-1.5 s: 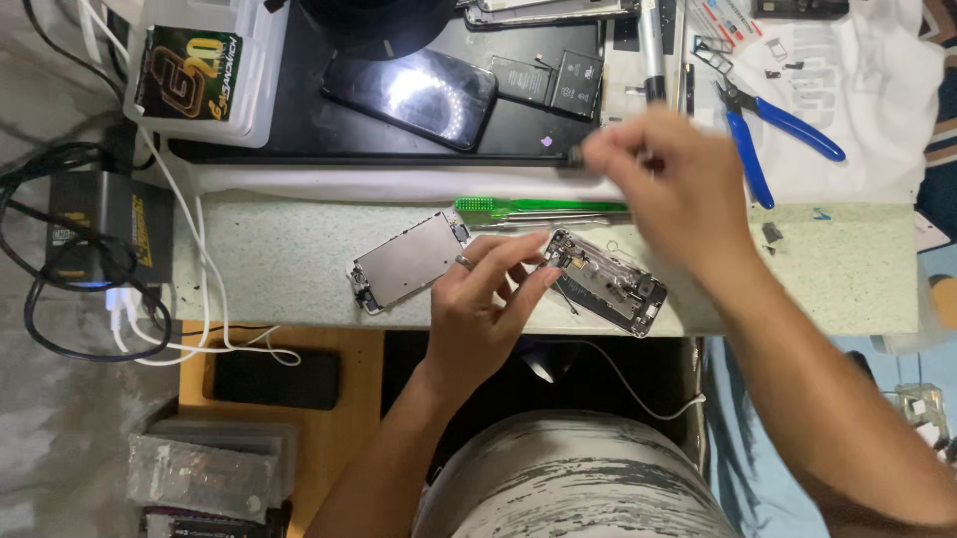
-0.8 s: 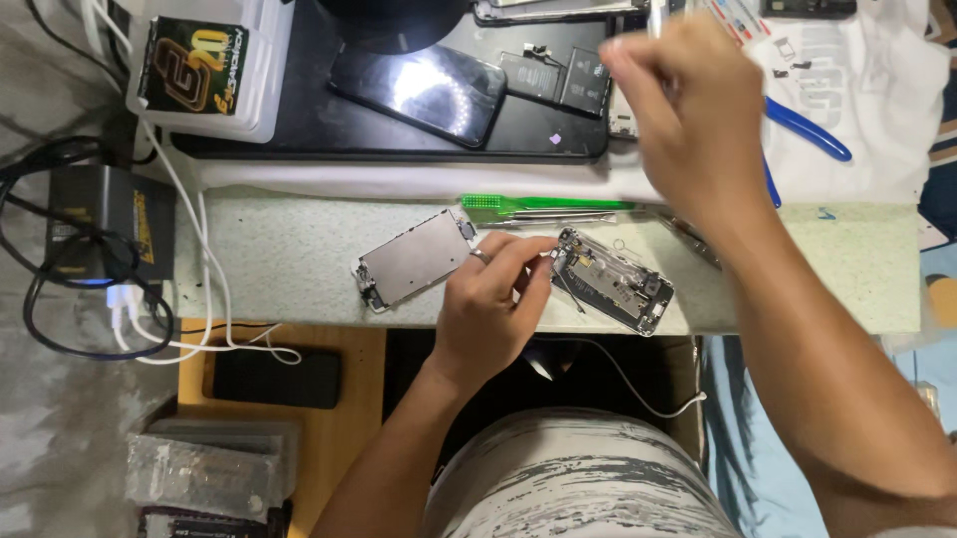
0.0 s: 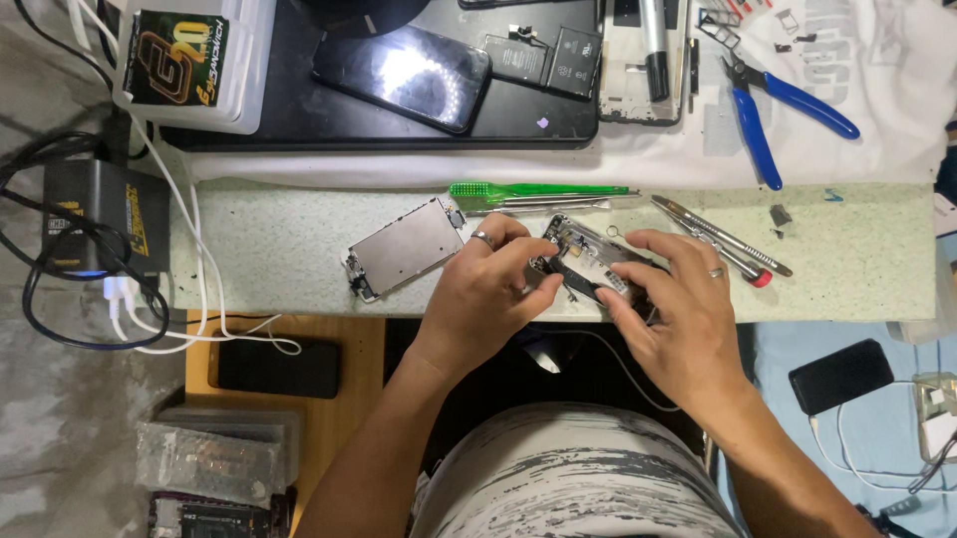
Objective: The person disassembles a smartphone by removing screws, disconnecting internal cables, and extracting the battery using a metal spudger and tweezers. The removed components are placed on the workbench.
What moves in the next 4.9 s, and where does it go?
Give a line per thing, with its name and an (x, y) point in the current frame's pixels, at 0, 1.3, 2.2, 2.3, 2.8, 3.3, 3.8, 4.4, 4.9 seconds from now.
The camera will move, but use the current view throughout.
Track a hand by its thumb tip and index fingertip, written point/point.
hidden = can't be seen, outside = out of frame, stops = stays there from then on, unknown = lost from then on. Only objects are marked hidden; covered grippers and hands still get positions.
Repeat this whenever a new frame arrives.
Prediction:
opened smartphone housing with battery: (601, 271) (585, 267) (603, 264) (603, 264) (603, 264) (588, 264) (636, 279) stops
narrow phone logic board: (594, 259) (536, 216) (518, 222) (526, 218) (543, 235) (552, 236) (601, 207) (614, 212) (620, 219)
left hand: (559, 284)/(552, 254) (486, 226)/(492, 219) (468, 214)/(473, 197) (480, 217)/(480, 192) (504, 224)/(505, 204) (514, 221)/(519, 196) (601, 259)/(593, 162) (605, 240)/(606, 160) (590, 230)/(600, 175)
right hand: (605, 297)/(620, 265) (580, 284)/(600, 261) (752, 232)/(752, 232) (809, 232)/(818, 227) (775, 247)/(778, 237) (568, 277)/(584, 243) (587, 273)/(619, 251) (606, 268)/(627, 246) (655, 248)/(632, 254)

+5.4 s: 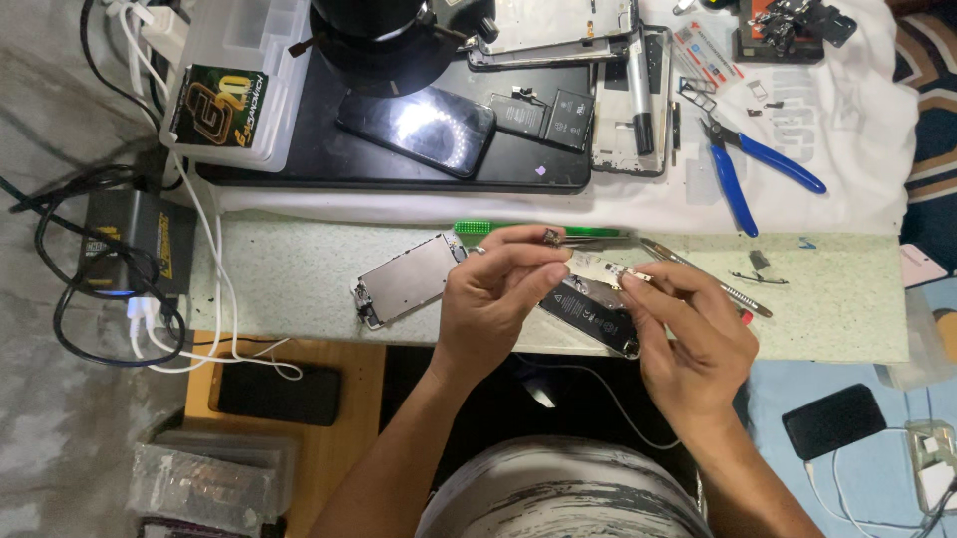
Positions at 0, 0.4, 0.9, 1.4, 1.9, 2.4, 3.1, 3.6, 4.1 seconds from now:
opened smartphone housing with battery: (592, 312) (592, 312) (592, 312) (592, 312) (592, 312) (573, 293) (568, 290) (556, 297) (561, 300)
narrow phone logic board: (601, 267) (586, 275) (572, 275) (565, 226) (533, 161) (525, 165) stops
left hand: (562, 274)/(568, 254) (547, 270)/(543, 251) (527, 270)/(534, 250) (504, 225)/(502, 235) (491, 232)/(475, 217) (515, 293)/(524, 281) (547, 330)/(524, 302) (545, 330)/(517, 309) (548, 334)/(518, 314)
right hand: (630, 292)/(634, 273) (609, 297)/(629, 271) (610, 296)/(617, 268) (587, 251)/(597, 219) (556, 178)/(565, 144) (618, 326)/(627, 297) (587, 349)/(597, 295) (569, 346)/(588, 307) (573, 348)/(591, 315)

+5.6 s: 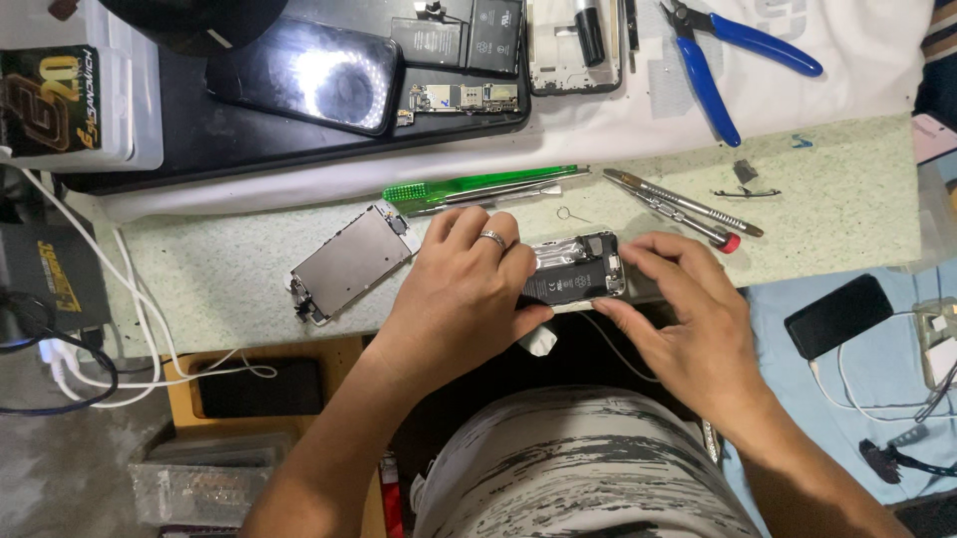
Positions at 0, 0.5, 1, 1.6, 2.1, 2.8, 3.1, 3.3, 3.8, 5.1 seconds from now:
opened smartphone housing with battery: (559, 272) (562, 265) (552, 271) (547, 255) (545, 257) (535, 254) (537, 262) (538, 264) (531, 268) (494, 273)
left hand: (541, 320)/(515, 276) (559, 316)/(523, 282) (551, 237)/(553, 195) (533, 231)/(533, 191) (540, 244)/(541, 196) (525, 232)/(509, 165) (522, 247)/(520, 172) (520, 246)/(522, 173) (527, 250)/(517, 178) (492, 248)/(465, 184)
right hand: (601, 307)/(625, 247) (595, 257)/(607, 202) (586, 225)/(577, 186) (592, 215)/(585, 174) (594, 216)/(589, 179) (747, 193)/(755, 182) (704, 217)/(712, 198) (702, 218)/(710, 195) (732, 200)/(730, 176) (519, 210)/(499, 187)

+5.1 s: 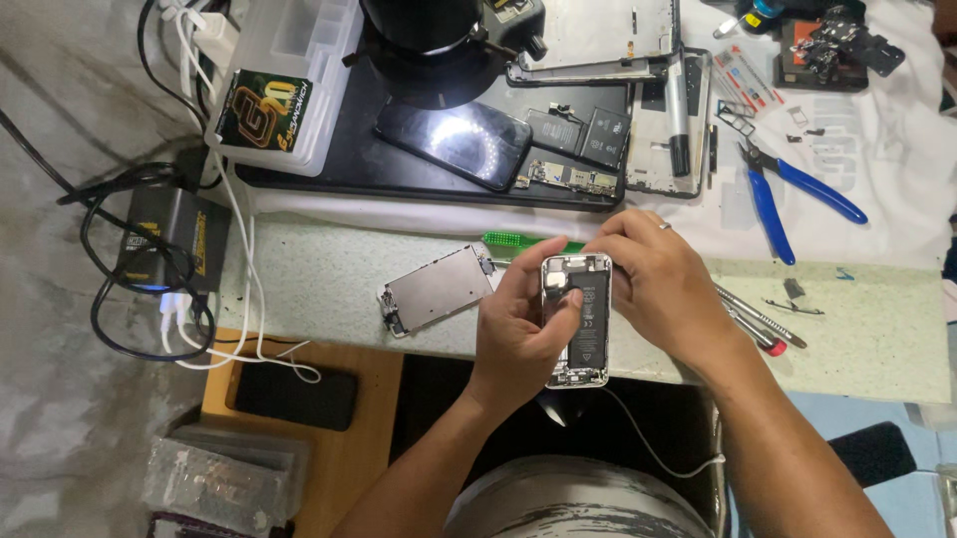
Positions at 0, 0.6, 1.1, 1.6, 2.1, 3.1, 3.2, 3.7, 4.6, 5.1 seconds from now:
opened smartphone housing with battery: (577, 320) (570, 309) (567, 305) (588, 304) (607, 319) (605, 318) (605, 317) (601, 318) stops
curved metal tweezers: hidden hidden (609, 254) (688, 257) (671, 314) (656, 312) (653, 312) (664, 302) stops
left hand: (577, 300)/(565, 244) (568, 290)/(556, 235) (563, 280)/(549, 230) (584, 287)/(575, 228) (609, 302)/(605, 254) (606, 304)/(605, 257) (606, 303)/(605, 255) (600, 290)/(589, 235) stops
right hand: (602, 276)/(591, 253) (604, 285)/(589, 265) (599, 267)/(602, 250) (693, 287)/(697, 252) (678, 336)/(686, 313) (668, 336)/(677, 329) (661, 336)/(673, 328) (675, 325)/(686, 316) stops

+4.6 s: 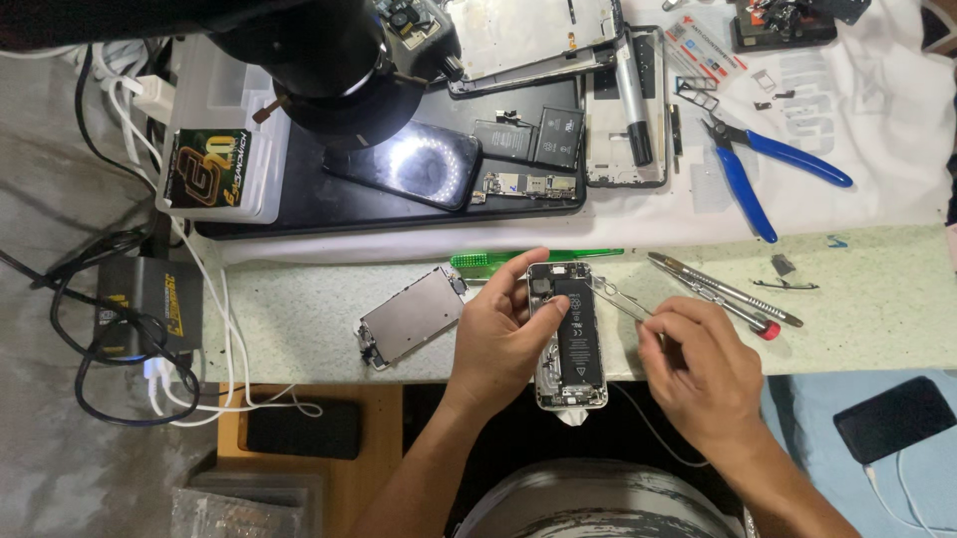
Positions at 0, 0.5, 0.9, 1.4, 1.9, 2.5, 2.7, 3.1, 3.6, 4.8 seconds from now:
opened smartphone housing with battery: (568, 335) (566, 336) (568, 338) (567, 342) (561, 324) (562, 308) stops
curved metal tweezers: (634, 308) (632, 307) (632, 307) (628, 311) (631, 300) (683, 315) (702, 317) (681, 324) (680, 296) (692, 277)
right hand: (643, 325)/(655, 316) (642, 325)/(656, 319) (639, 325)/(650, 319) (639, 327)/(652, 321) (649, 323)/(656, 316) (670, 327)/(698, 301) (672, 315)/(702, 300) (652, 314)/(683, 298) (647, 294)/(668, 284) (669, 270)/(678, 265)

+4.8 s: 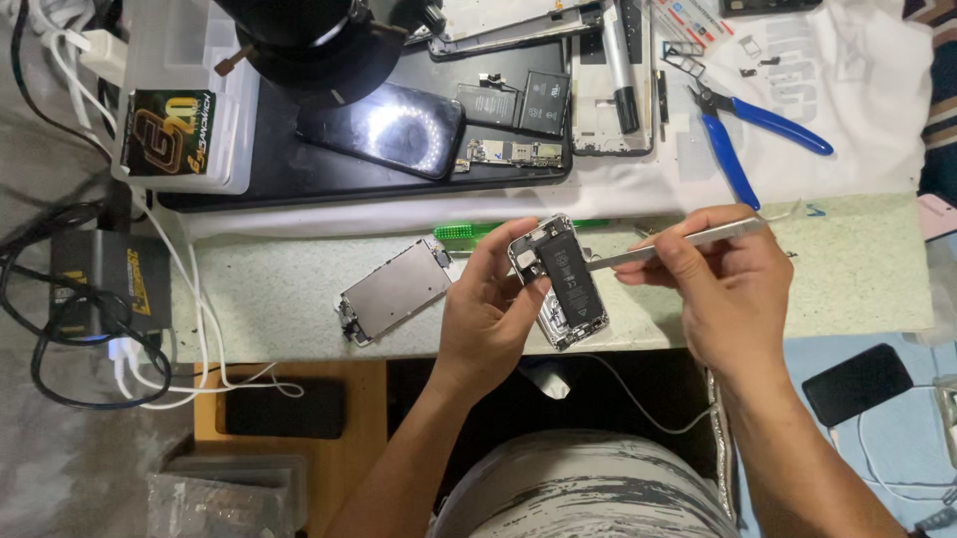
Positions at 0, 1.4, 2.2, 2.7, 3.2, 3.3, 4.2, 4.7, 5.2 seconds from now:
opened smartphone housing with battery: (559, 281) (541, 299) (543, 301) (535, 295) (533, 292) (532, 292) (545, 286) (546, 283) (562, 290)
curved metal tweezers: (691, 239) (648, 256) (664, 263) (721, 328) (719, 347) (712, 345) (677, 368) (699, 345) (724, 302)
left hand: (547, 283)/(537, 225) (546, 285)/(528, 230) (548, 290)/(531, 234) (539, 276)/(513, 227) (536, 268)/(507, 226) (535, 270)/(507, 228) (541, 264)/(514, 213) (538, 263)/(501, 220) (541, 280)/(533, 253)
right hand: (668, 232)/(677, 227) (630, 254)/(615, 254) (634, 264)/(624, 260) (677, 320)/(673, 310) (668, 341)/(670, 321) (659, 339)/(666, 320) (630, 350)/(645, 334) (653, 329)/(655, 319) (671, 293)/(675, 278)

